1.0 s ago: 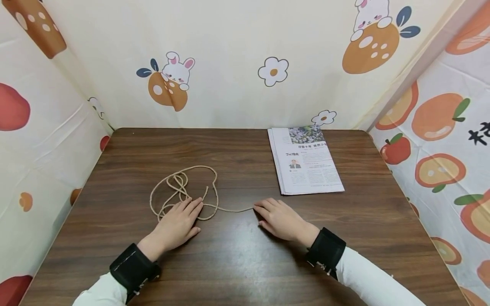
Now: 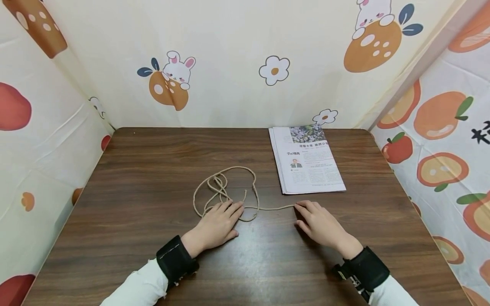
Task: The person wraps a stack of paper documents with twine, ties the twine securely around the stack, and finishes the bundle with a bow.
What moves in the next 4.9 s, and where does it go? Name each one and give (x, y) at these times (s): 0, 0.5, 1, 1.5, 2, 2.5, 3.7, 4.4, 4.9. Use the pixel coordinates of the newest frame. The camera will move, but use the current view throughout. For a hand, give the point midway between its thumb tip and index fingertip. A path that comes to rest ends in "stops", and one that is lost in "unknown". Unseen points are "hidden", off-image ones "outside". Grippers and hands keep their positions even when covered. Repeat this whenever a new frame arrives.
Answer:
beige twine: (223, 190) (229, 193) (230, 201) (230, 200) (232, 204) (238, 204) (241, 202) (247, 205) (247, 204)
left hand: (241, 222) (232, 215) (214, 222) (201, 220) (189, 219) (183, 218) (215, 226) (202, 226) (213, 215)
right hand: (296, 215) (274, 221) (254, 232) (276, 228) (299, 222) (309, 212) (256, 232) (282, 228) (280, 230)

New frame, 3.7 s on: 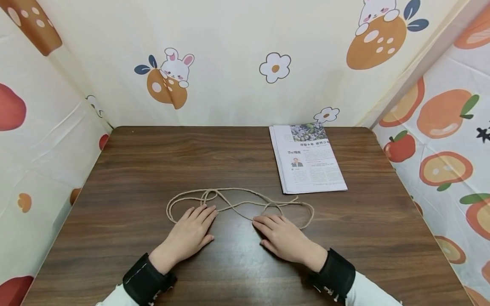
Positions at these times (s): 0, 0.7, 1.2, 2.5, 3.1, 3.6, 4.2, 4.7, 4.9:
beige twine: (241, 203) (247, 206) (247, 205) (248, 203) (247, 205) (251, 212) (249, 208) (243, 203) (243, 202)
left hand: (215, 226) (202, 227) (213, 216) (216, 202) (201, 214) (190, 218) (177, 219) (174, 218) (184, 219)
right hand: (256, 233) (283, 229) (281, 231) (280, 233) (292, 227) (316, 221) (334, 216) (338, 214) (325, 214)

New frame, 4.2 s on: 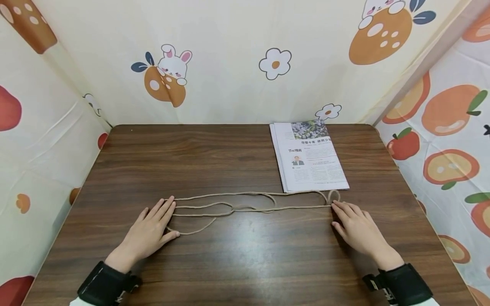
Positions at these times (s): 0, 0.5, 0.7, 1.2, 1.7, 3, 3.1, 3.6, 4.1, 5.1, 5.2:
beige twine: (249, 208) (243, 202) (243, 202) (243, 218) (246, 213) (249, 201) (249, 201) (251, 201) (252, 196) (252, 202) (252, 202)
left hand: (176, 219) (173, 218) (183, 220) (212, 238) (200, 236) (187, 227) (195, 227) (199, 224) (171, 221) (181, 216) (190, 216)
right hand: (335, 216) (340, 214) (326, 214) (280, 228) (299, 225) (328, 213) (316, 213) (305, 218) (322, 219) (329, 213) (328, 213)

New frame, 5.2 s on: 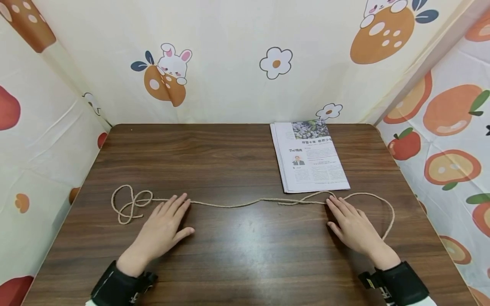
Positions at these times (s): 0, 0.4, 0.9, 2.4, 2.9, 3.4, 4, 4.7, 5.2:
beige twine: (253, 202) (254, 202) (255, 205) (257, 200) (258, 196) (255, 198) (257, 195) (258, 194) (264, 193)
left hand: (190, 217) (216, 224) (213, 223) unknown
right hand: (329, 213) (327, 215) (338, 213) (387, 188) (368, 192) (359, 200) (363, 197) (364, 195) (361, 191)

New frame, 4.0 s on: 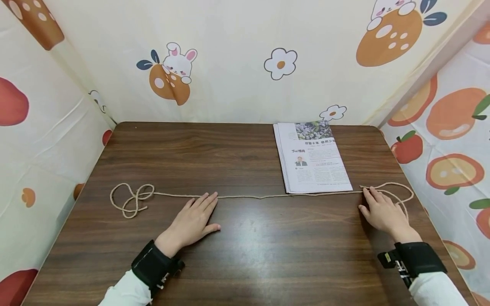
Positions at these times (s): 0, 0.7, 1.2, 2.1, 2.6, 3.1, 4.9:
beige twine: (260, 198) (257, 195) (220, 197) stops
left hand: (218, 215) (212, 210) (216, 206) (268, 168) (284, 159) (287, 154) (290, 155)
right hand: (365, 199) (366, 197) (363, 193) (348, 164) (341, 159) (342, 159) (337, 164)

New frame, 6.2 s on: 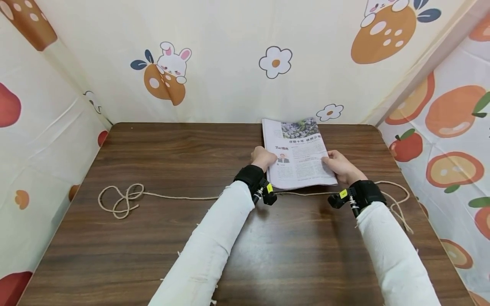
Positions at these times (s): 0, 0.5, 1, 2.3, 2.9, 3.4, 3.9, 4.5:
stack of printed papers: (298, 154) (296, 153) (295, 151) (255, 175) (252, 195) (250, 201) stops
left hand: (272, 157) (275, 157) (271, 152) (227, 181) (223, 203) (222, 210) (217, 209) (207, 211)
right hand: (324, 156) (320, 158) (320, 154) (287, 179) (285, 201) (282, 208) (284, 209) (287, 211)

